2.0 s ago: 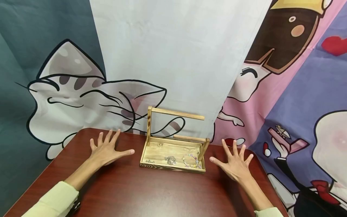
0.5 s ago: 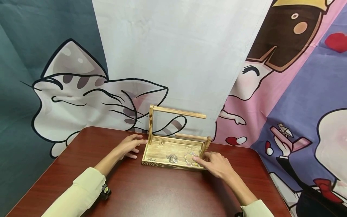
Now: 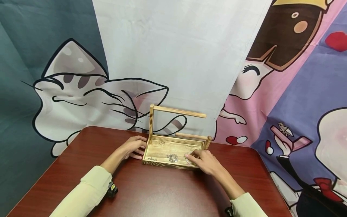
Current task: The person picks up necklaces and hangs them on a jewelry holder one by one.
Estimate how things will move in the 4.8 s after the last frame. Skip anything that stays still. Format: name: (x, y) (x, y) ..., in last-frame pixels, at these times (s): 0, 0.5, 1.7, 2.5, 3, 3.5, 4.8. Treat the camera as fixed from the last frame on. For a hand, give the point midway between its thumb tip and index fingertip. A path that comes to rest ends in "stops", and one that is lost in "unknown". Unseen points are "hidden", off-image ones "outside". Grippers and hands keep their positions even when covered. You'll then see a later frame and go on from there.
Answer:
right hand: (187, 158) (183, 158) (175, 156) (176, 153) (176, 150) (176, 149) (171, 150)

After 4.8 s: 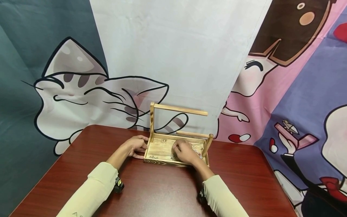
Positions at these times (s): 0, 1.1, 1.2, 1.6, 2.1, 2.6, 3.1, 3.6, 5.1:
thick silver chain necklace: (173, 156) (175, 155) (175, 155) (175, 155) (176, 154) (178, 152) (178, 150) (181, 148) (190, 138)
right hand: (172, 148) (174, 148) (174, 149) (174, 151) (174, 145) (175, 143) (176, 140) (178, 135) (191, 119)

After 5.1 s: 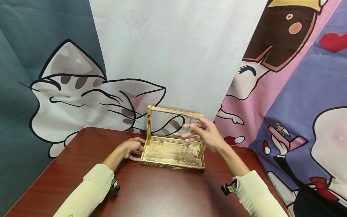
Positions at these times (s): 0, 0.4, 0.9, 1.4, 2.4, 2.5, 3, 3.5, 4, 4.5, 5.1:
thick silver chain necklace: (187, 140) (192, 136) (197, 130) (202, 123) (206, 113) (205, 114) (194, 119) (187, 121) (181, 123) (174, 125) (167, 125)
right hand: (188, 121) (192, 116) (198, 109) (205, 100) (211, 88) (209, 88) (197, 95) (189, 98) (181, 101) (174, 104) (165, 107)

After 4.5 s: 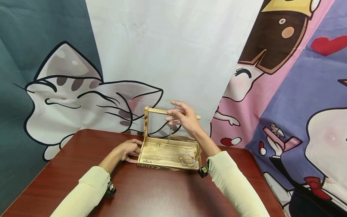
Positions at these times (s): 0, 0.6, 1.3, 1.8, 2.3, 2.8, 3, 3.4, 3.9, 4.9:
thick silver chain necklace: (171, 126) (164, 127) (155, 126) stops
right hand: (171, 106) (162, 108) (150, 110) (147, 114) (150, 119) (152, 122) (152, 125) (152, 133) (154, 142) (151, 150)

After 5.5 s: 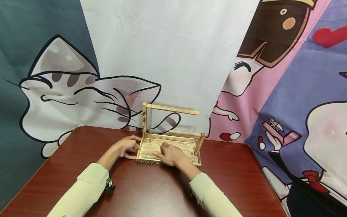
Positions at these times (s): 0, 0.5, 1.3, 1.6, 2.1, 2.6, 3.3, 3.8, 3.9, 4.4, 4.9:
thin delicate necklace: (163, 145) (171, 147) stops
right hand: (156, 151) (164, 153) (171, 149) (169, 148) (169, 148) (169, 146) (170, 147) (168, 142) stops

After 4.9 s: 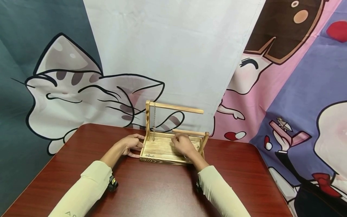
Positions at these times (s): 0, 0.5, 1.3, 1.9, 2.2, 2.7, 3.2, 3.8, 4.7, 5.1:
thin delicate necklace: (174, 145) (174, 146) (174, 146) (175, 143) (177, 140) (180, 137) (185, 132) (193, 126) (206, 121) (206, 121)
right hand: (172, 140) (170, 139) (167, 136) (168, 131) (170, 126) (174, 119) (181, 112) (190, 103) (206, 96) (205, 96)

